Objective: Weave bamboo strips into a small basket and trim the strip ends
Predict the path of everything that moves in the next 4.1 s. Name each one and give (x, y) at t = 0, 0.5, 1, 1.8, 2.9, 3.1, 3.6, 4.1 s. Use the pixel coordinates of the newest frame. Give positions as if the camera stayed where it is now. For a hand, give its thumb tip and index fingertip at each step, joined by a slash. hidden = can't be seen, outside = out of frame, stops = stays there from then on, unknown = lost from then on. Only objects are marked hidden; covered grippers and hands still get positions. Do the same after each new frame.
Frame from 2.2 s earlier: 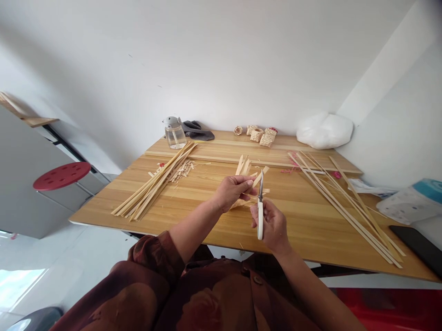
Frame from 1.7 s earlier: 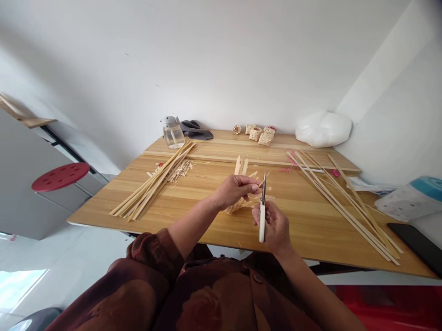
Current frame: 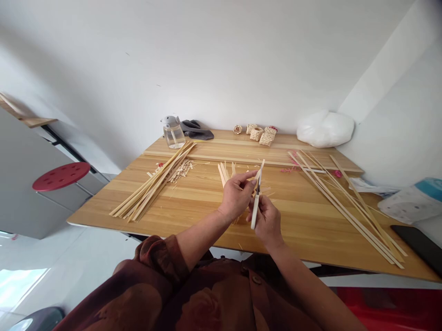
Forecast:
white-handled scissors: (256, 198) (265, 196) (289, 199) (303, 200) (295, 197) stops
partly woven bamboo basket: (238, 194) (235, 197) (229, 196) (215, 193) (216, 187) (217, 188) (195, 172) (191, 170)
left hand: (256, 180)/(257, 172) (251, 175)/(253, 169) (231, 175)/(233, 168) (210, 166)/(208, 165) (210, 166)/(208, 168) (209, 167)/(206, 169) (179, 148)/(184, 150) (174, 152)/(176, 154)
right hand: (248, 198)/(252, 207) (256, 195)/(258, 206) (281, 201)/(286, 210) (302, 203)/(306, 210) (286, 209)/(290, 216) (235, 233)/(236, 242) (256, 207)/(270, 194) (243, 166)/(249, 160)

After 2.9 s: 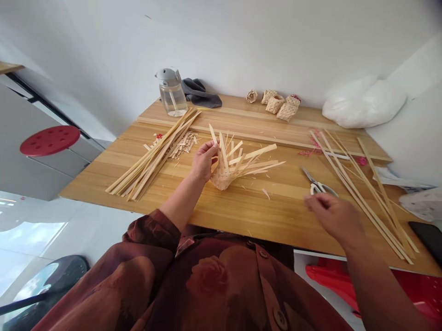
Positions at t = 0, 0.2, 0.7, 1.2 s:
partly woven bamboo basket: (226, 170) (226, 171) (201, 151) (196, 147)
left hand: (220, 145)/(216, 147) (219, 145)/(214, 147) (182, 117)/(188, 121) (175, 122)/(177, 125)
right hand: (303, 200)/(304, 206) (246, 223)/(245, 230) (267, 194)/(284, 180) (257, 146)/(264, 138)

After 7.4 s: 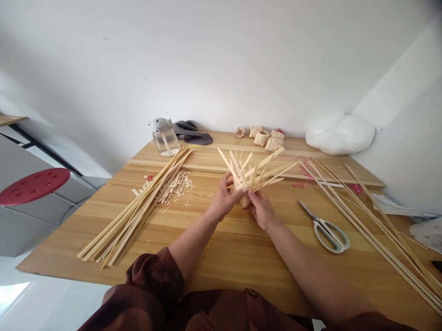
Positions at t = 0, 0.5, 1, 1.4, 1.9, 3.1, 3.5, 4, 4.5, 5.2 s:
left hand: (248, 189)/(233, 172) (233, 181)/(224, 174) (240, 188)/(232, 176) (240, 190)/(233, 176) (243, 191)/(236, 176) (243, 193)/(238, 177) (244, 194)/(240, 177) stops
right hand: (248, 190)/(244, 188) (252, 190)/(251, 199) (252, 193)/(250, 189) (253, 192)/(252, 192) (251, 191)/(253, 193) (253, 190)/(257, 192) (256, 190)/(259, 192) (253, 190)/(256, 192) (254, 190)/(261, 193) (254, 190)/(257, 196)

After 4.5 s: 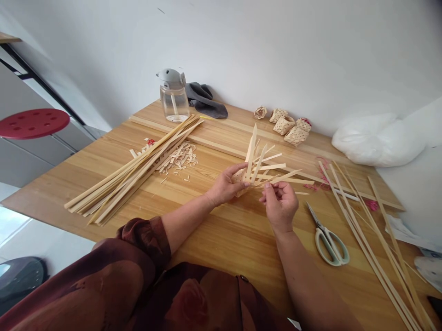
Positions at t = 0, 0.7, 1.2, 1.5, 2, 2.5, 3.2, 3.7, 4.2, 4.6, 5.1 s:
left hand: (252, 184)/(250, 165) (251, 186)/(252, 168) (252, 189)/(256, 171) (254, 189)/(256, 171) (254, 187)/(255, 171) (254, 187)/(255, 170) (256, 189)/(258, 172) (256, 191)/(259, 174) (256, 194)/(260, 179) (255, 195)/(258, 165) (258, 197)/(257, 173)

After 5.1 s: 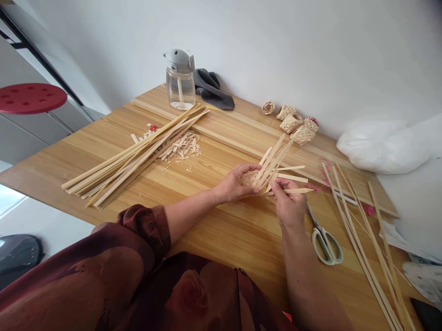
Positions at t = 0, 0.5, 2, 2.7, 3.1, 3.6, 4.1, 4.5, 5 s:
left hand: (260, 193)/(261, 169) (261, 191)/(259, 170) (260, 197)/(262, 179) (262, 198)/(261, 182) (261, 191)/(256, 175) stops
right hand: (272, 180)/(271, 181) (273, 181)/(278, 179) (264, 185)/(265, 180) (263, 185)/(261, 177) (268, 187)/(268, 188) (265, 188)/(263, 187) (264, 188)/(266, 189) (269, 188)/(268, 186) (268, 187)/(268, 188)

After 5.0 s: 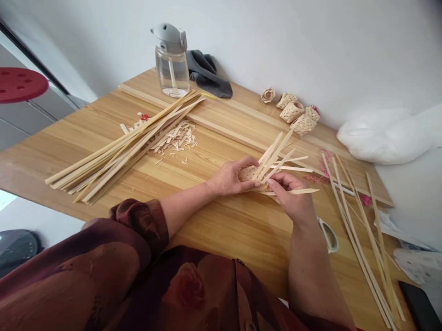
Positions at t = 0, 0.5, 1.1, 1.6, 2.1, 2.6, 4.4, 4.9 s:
partly woven bamboo basket: (258, 175) (258, 171) (258, 173) (256, 175) (264, 184) (274, 199) (270, 196) (271, 197)
left hand: (260, 185)/(258, 168) (260, 183)/(257, 164) (259, 185)/(256, 163) (253, 159)/(247, 165) (258, 169)/(254, 173) (272, 191)/(267, 192) (270, 187)/(265, 188) (269, 191)/(263, 192)
right hand: (267, 179)/(267, 180) (262, 182)/(266, 182) (261, 179)/(263, 180) (255, 183)/(256, 180) unknown

